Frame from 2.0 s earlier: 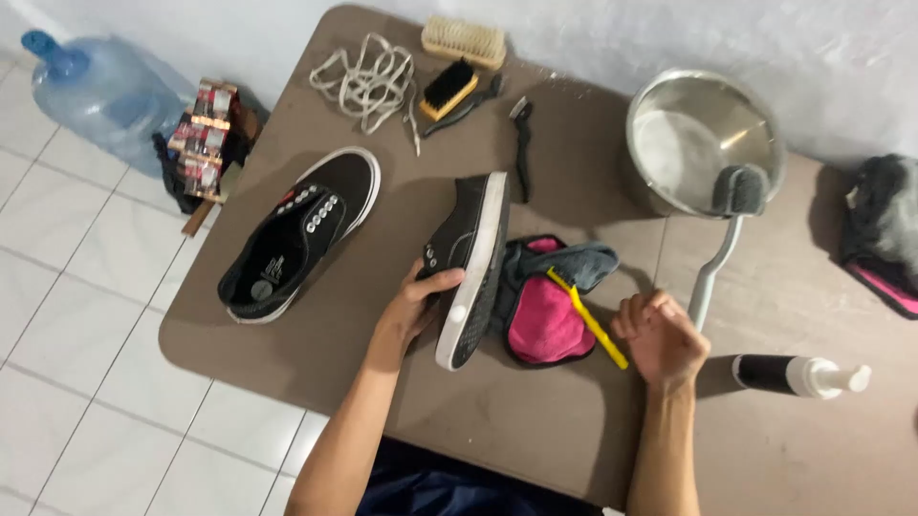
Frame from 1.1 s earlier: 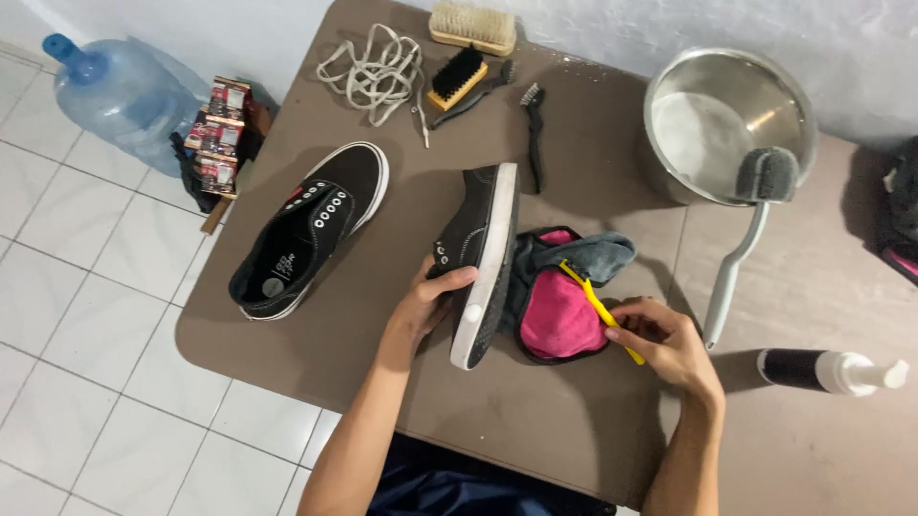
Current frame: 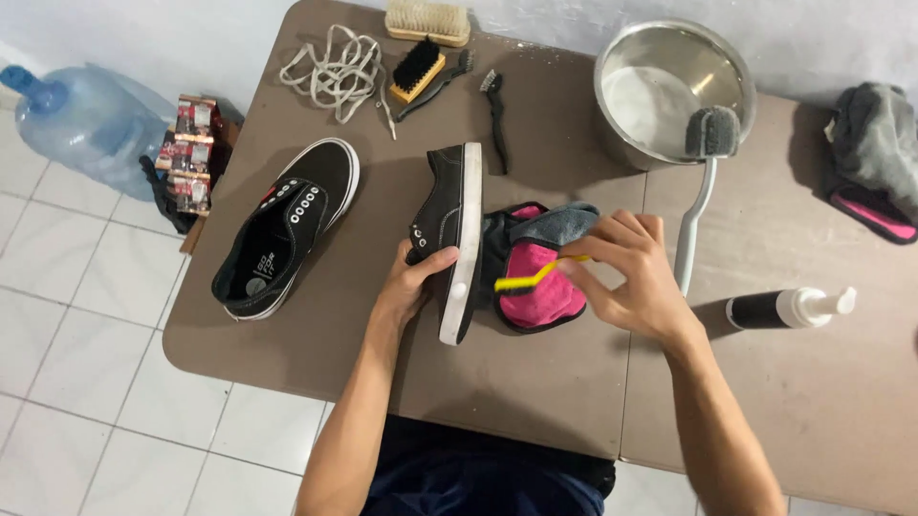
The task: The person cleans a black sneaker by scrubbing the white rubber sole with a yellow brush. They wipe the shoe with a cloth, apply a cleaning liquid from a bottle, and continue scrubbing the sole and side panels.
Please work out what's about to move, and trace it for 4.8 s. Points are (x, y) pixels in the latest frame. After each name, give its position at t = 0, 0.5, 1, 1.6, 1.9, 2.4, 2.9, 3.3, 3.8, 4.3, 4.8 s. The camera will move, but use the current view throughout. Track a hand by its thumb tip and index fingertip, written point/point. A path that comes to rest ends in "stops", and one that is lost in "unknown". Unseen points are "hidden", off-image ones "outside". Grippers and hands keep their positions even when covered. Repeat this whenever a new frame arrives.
black sneaker with white sole: (449, 239) (467, 240) (462, 243) (473, 238) (474, 239) (472, 237) (470, 239) (472, 238) (463, 213) (429, 206) (442, 213)
yellow brush: (552, 267) (543, 245) (542, 259) (507, 307) (496, 318) (528, 279) (541, 266) (523, 292) (573, 227) (551, 257) (558, 274)
left hand: (476, 248)/(460, 253) (483, 260)/(455, 282) (484, 267)/(464, 286) (488, 267)/(472, 277) (485, 267)/(468, 279) (491, 266)/(472, 273) (492, 263)/(473, 279) (488, 266)/(467, 277) (488, 230)/(466, 246) (459, 218)/(433, 239) (472, 227)/(444, 244)
right hand: (555, 266)/(560, 264) (516, 264)/(525, 258) (520, 284)/(534, 278) (482, 331)/(495, 320) (472, 340)/(481, 332) (495, 298)/(513, 288) (503, 285)/(529, 275) (488, 314)/(508, 301) (538, 230)/(573, 234) (539, 239)/(540, 233) (547, 253)/(546, 243)

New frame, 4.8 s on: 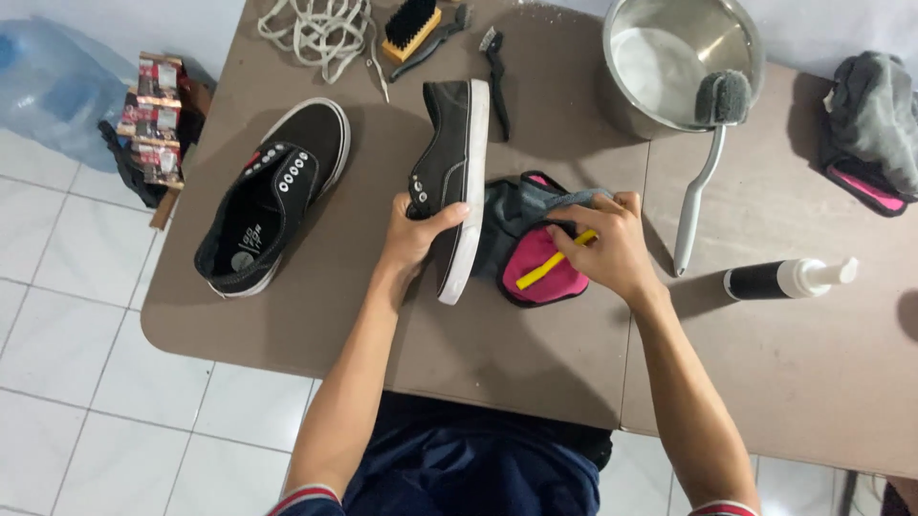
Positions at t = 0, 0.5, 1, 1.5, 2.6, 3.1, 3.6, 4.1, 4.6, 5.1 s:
black sneaker with white sole: (450, 186) (460, 192) (460, 190) (421, 173) (467, 189) (467, 190) (475, 191) (492, 181) (478, 171) (476, 169)
yellow brush: (565, 252) (656, 306) (582, 280) (550, 258) (546, 231) (545, 246) (545, 246) (610, 222) (576, 218) (580, 188)
grey and pink cloth: (542, 238) (551, 246) (551, 246) (550, 247) (624, 329) stops
left hand: (482, 202)/(452, 220) (474, 215)/(471, 213) (487, 212)/(460, 229) (453, 190)/(432, 210) (485, 210)/(467, 223) (482, 209)/(464, 223) (494, 207)/(472, 223) (511, 210)/(465, 221) (494, 183)/(470, 205) (485, 180)/(467, 202)
right hand: (552, 231)/(552, 220) (633, 278)/(648, 301) (552, 257)/(590, 284) (531, 233)/(545, 247) (512, 212)/(546, 234) (514, 234)/(544, 249) (530, 239)/(541, 251) (577, 197)/(625, 238) (526, 205)/(569, 235) (519, 181)/(560, 203)

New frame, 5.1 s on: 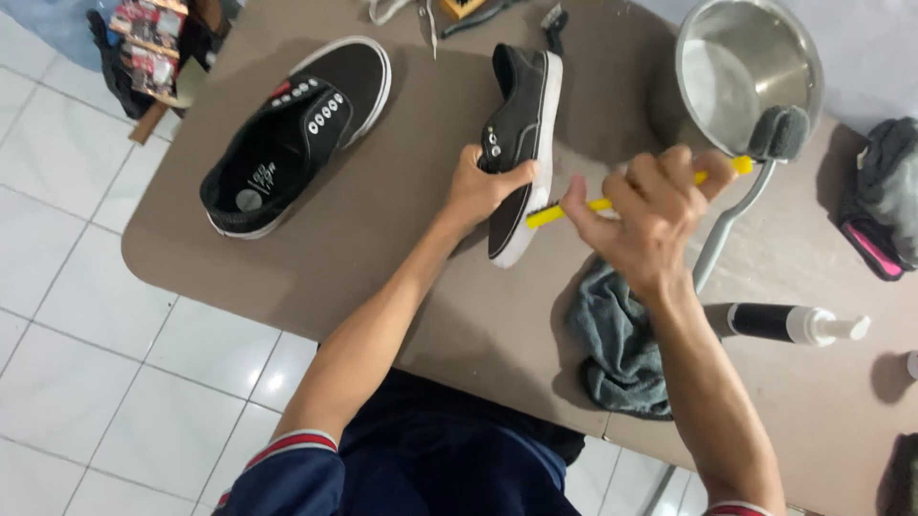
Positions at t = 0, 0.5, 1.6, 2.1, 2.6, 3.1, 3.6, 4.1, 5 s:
yellow brush: (640, 193) (616, 218) (599, 231) (627, 212) (627, 208) (612, 214) (630, 227) (631, 217) (593, 207)
left hand: (528, 165)/(506, 184) (542, 157)/(515, 184) (559, 191)/(530, 193) (545, 173)/(522, 183) stops
right hand: (574, 173)/(613, 206) (564, 201)/(593, 231) (551, 217)/(574, 246) (578, 198)/(594, 235) (575, 192)/(593, 232) (561, 204)/(578, 237) (583, 220)/(580, 230) (582, 196)/(590, 234) (529, 204)/(548, 231)

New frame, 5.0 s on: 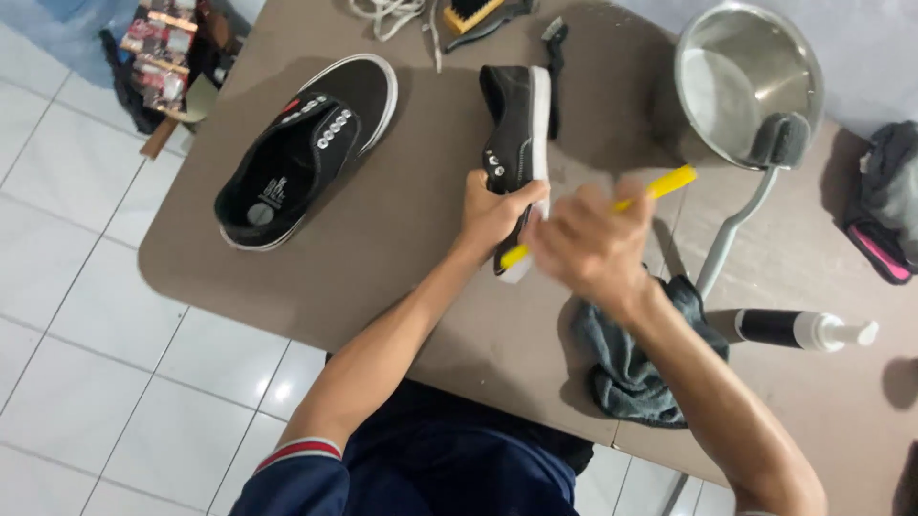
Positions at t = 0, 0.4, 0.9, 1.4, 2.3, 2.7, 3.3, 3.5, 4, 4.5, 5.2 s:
black sneaker with white sole: (516, 169) (516, 170) (523, 170) (529, 168) (530, 174) (539, 169) (533, 172) stops
yellow brush: (598, 216) (583, 241) (578, 251) (572, 238) (628, 207) (605, 226) (586, 253) (621, 235) (636, 214) (629, 207) (618, 213)
left hand: (547, 186)/(527, 200) (547, 188)/(529, 200) (544, 188)/(527, 201) (556, 196)/(531, 210) (541, 183)/(518, 217) (543, 186)/(521, 213) (543, 186)/(523, 218) (545, 179)/(521, 214) stops
right hand: (535, 214)/(553, 240) (541, 254)/(538, 262) (531, 258)/(541, 272) (522, 237)/(539, 266) (592, 194)/(601, 224) (566, 213)/(581, 249) (538, 243)/(548, 272) (569, 220)/(582, 247) (581, 194)/(592, 226) (582, 197)/(597, 228) (572, 200)/(588, 235)

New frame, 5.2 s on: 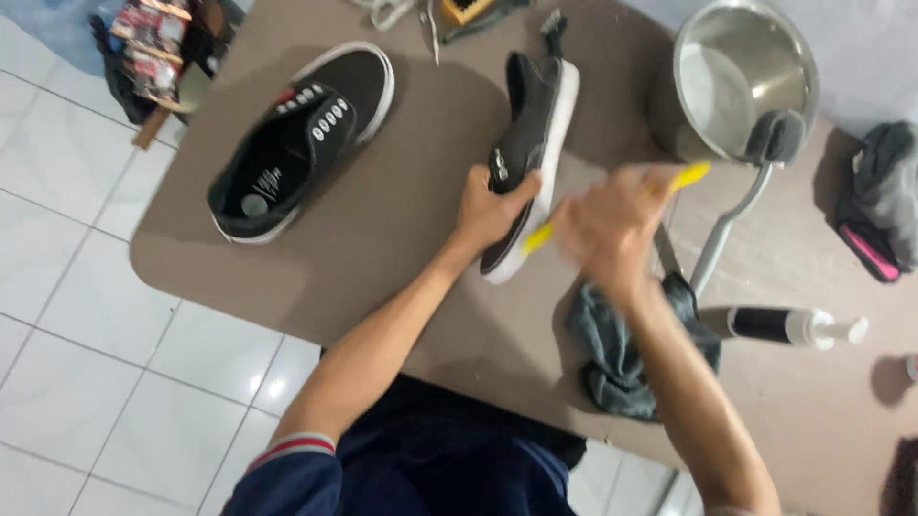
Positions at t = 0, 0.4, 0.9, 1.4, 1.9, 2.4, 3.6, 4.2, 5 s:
yellow brush: (615, 208) (594, 214) (568, 243) (617, 219) (626, 199) (588, 227) (572, 236) (575, 231) (602, 212)
right hand: (570, 194)/(585, 230) (560, 201)/(562, 230) (521, 263)/(524, 264) (544, 221)/(560, 251) (575, 189)/(594, 218) (545, 219)/(559, 257) (529, 235)/(539, 256) (528, 228)/(537, 243) (555, 203)/(563, 229)

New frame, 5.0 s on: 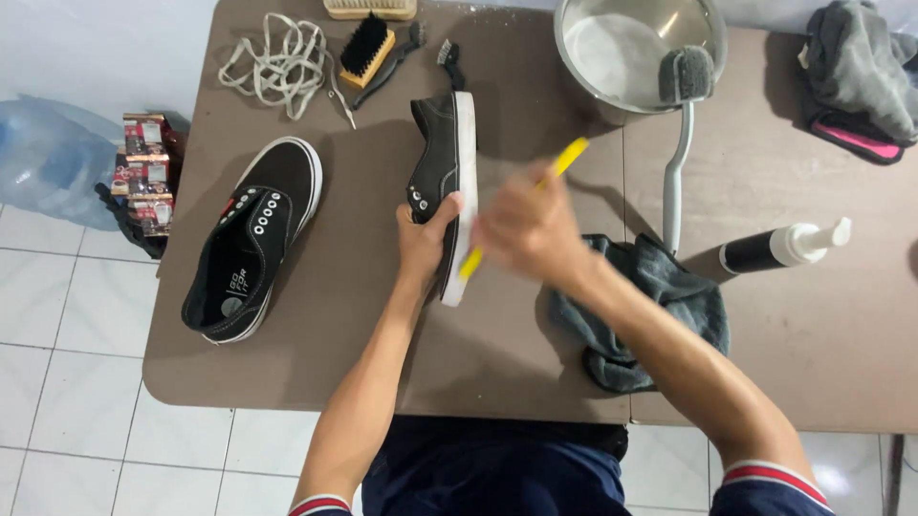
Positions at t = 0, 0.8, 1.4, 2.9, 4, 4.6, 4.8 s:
yellow brush: (522, 208) (517, 206) (536, 194) (502, 253) (513, 251) (519, 242) (516, 243)
right hand: (474, 215)/(495, 235) (469, 221)/(492, 238) (486, 190)/(504, 212) (455, 271)/(475, 282) (467, 262)/(487, 277) (477, 251)/(492, 266) (471, 247)/(490, 267)

